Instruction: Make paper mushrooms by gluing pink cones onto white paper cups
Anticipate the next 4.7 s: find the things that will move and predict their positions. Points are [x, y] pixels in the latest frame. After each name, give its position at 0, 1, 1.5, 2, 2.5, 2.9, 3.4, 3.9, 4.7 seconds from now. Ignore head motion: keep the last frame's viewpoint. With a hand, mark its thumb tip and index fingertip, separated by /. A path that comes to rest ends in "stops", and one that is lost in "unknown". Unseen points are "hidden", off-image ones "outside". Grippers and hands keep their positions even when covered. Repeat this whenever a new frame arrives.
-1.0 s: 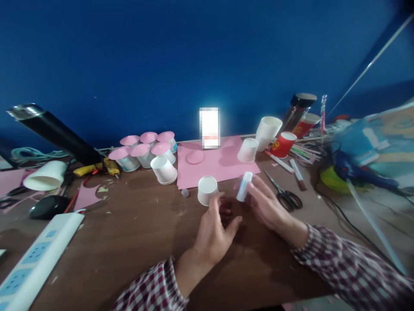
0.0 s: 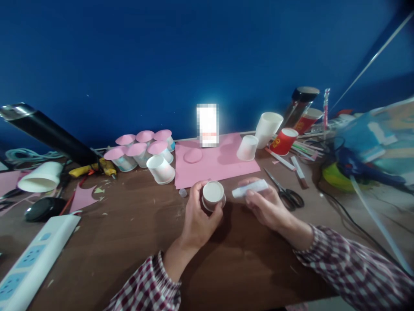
white and blue glue tube: [250, 188] [247, 187] [247, 188] [248, 189] [250, 188] [253, 187] [250, 195] [250, 197] [251, 192]
left hand: [220, 202]/[208, 182] [226, 203]/[216, 184] [226, 203]/[217, 184] [226, 203]/[218, 185] [225, 202]/[217, 184] [225, 202]/[216, 184] [227, 203]/[216, 186] [227, 202]/[215, 186] [225, 203]/[219, 182]
right hand: [246, 191]/[241, 185] [244, 191]/[244, 185] [243, 191]/[243, 186] [242, 192]/[242, 188] [242, 192]/[243, 189] [247, 190]/[248, 187] [242, 199]/[243, 193] [242, 200]/[244, 195] [242, 198]/[243, 191]

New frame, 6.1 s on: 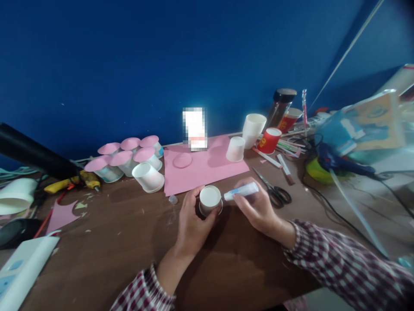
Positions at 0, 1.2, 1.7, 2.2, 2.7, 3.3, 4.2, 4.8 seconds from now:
white and blue glue tube: [241, 192] [246, 176] [256, 166] stops
white paper cup: [210, 200] [209, 201] [208, 203] [207, 207] [211, 207] [210, 203] [211, 216] [216, 220]
pink paper cone: [182, 160] [182, 160] [182, 160] [182, 160] [185, 155] [218, 157] [213, 198] [212, 202]
left hand: [216, 205]/[205, 188] [216, 206]/[203, 190] [215, 208]/[204, 190] [213, 214]/[198, 189] [215, 215]/[206, 194] [213, 214]/[204, 190] [195, 195]/[198, 182] [208, 195]/[204, 182]
right hand: [235, 195]/[237, 193] [243, 179]/[247, 173] [255, 166]/[256, 161] [187, 165]/[190, 156] [182, 162]/[184, 148] [221, 159]/[217, 157] [219, 191]/[216, 180] [217, 195]/[214, 181]

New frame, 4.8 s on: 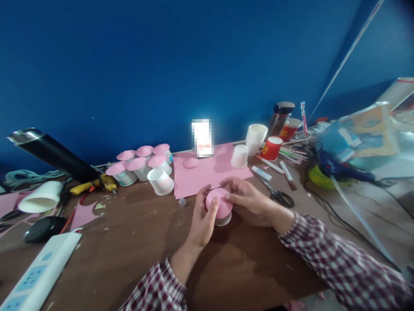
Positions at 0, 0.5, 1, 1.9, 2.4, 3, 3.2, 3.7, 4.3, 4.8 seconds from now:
left hand: [216, 196]/[212, 185] [216, 196]/[213, 187] [216, 196]/[214, 187] [224, 213]/[213, 185] [223, 212]/[214, 185] [220, 209]/[214, 186] [220, 209]/[214, 187] [219, 209]/[211, 186] [222, 210]/[206, 185] [226, 210]/[207, 185]
right hand: [224, 196]/[221, 184] [226, 198]/[222, 184] [225, 200]/[220, 186] [224, 201]/[220, 187] [224, 201]/[219, 187] [234, 210]/[221, 185] [236, 227]/[219, 193] [221, 225]/[217, 195] [223, 221]/[217, 196] [236, 209]/[230, 198]

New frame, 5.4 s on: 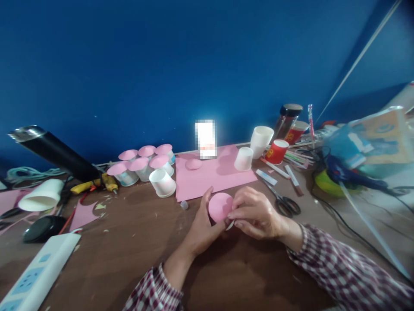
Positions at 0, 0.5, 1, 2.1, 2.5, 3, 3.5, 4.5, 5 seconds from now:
left hand: [231, 216]/[211, 188] [235, 230]/[210, 186] [231, 224]/[208, 186] [230, 223]/[208, 187] stops
right hand: [237, 221]/[231, 221] [236, 222]/[231, 219] [235, 230]/[226, 223] [235, 225]/[227, 220] [235, 226]/[227, 220] [237, 226]/[228, 220] [234, 226]/[225, 221] [238, 222]/[229, 216] [239, 223]/[229, 217]

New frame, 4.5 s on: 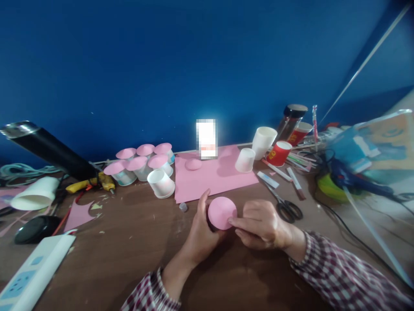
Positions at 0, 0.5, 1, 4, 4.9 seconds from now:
white paper cup: hidden hidden hidden [87, 219] [124, 197]
pink paper cone: [222, 213] [222, 212] [221, 213] [74, 208] [118, 188]
left hand: [229, 226]/[208, 190] [229, 226]/[209, 190] [228, 227]/[208, 191] [229, 250]/[228, 236] [135, 194]/[117, 199]
right hand: [239, 228]/[231, 222] [240, 229]/[230, 223] [245, 219]/[236, 207] [139, 231]/[139, 204] [235, 208]/[232, 196]

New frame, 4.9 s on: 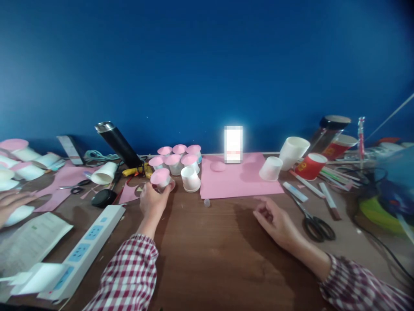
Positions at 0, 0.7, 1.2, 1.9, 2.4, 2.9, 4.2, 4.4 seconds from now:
white paper cup: [163, 184] [152, 180] [154, 179] [157, 180] stops
pink paper cone: [160, 176] [147, 173] [148, 173] stops
white paper cup: [190, 179] [190, 179] [190, 179] [190, 178] [190, 178] [195, 181] [184, 189] [199, 191]
white paper cup: [270, 168] [270, 168] [270, 168] [270, 168] [270, 168] [270, 168] [266, 168] [254, 181]
left hand: [169, 184]/[156, 186] [160, 180]/[144, 181] [162, 179]/[146, 181] [196, 177]/[180, 167] [194, 177]/[181, 169] [210, 186]/[195, 171] [196, 192]/[171, 177] [220, 208]/[225, 201]
right hand: [256, 211]/[254, 200] [256, 212]/[253, 202] [255, 214]/[251, 202] [255, 214]/[250, 202] [256, 215]/[251, 203] [273, 178]/[279, 164] [264, 170]/[273, 154] [254, 183]/[261, 165]

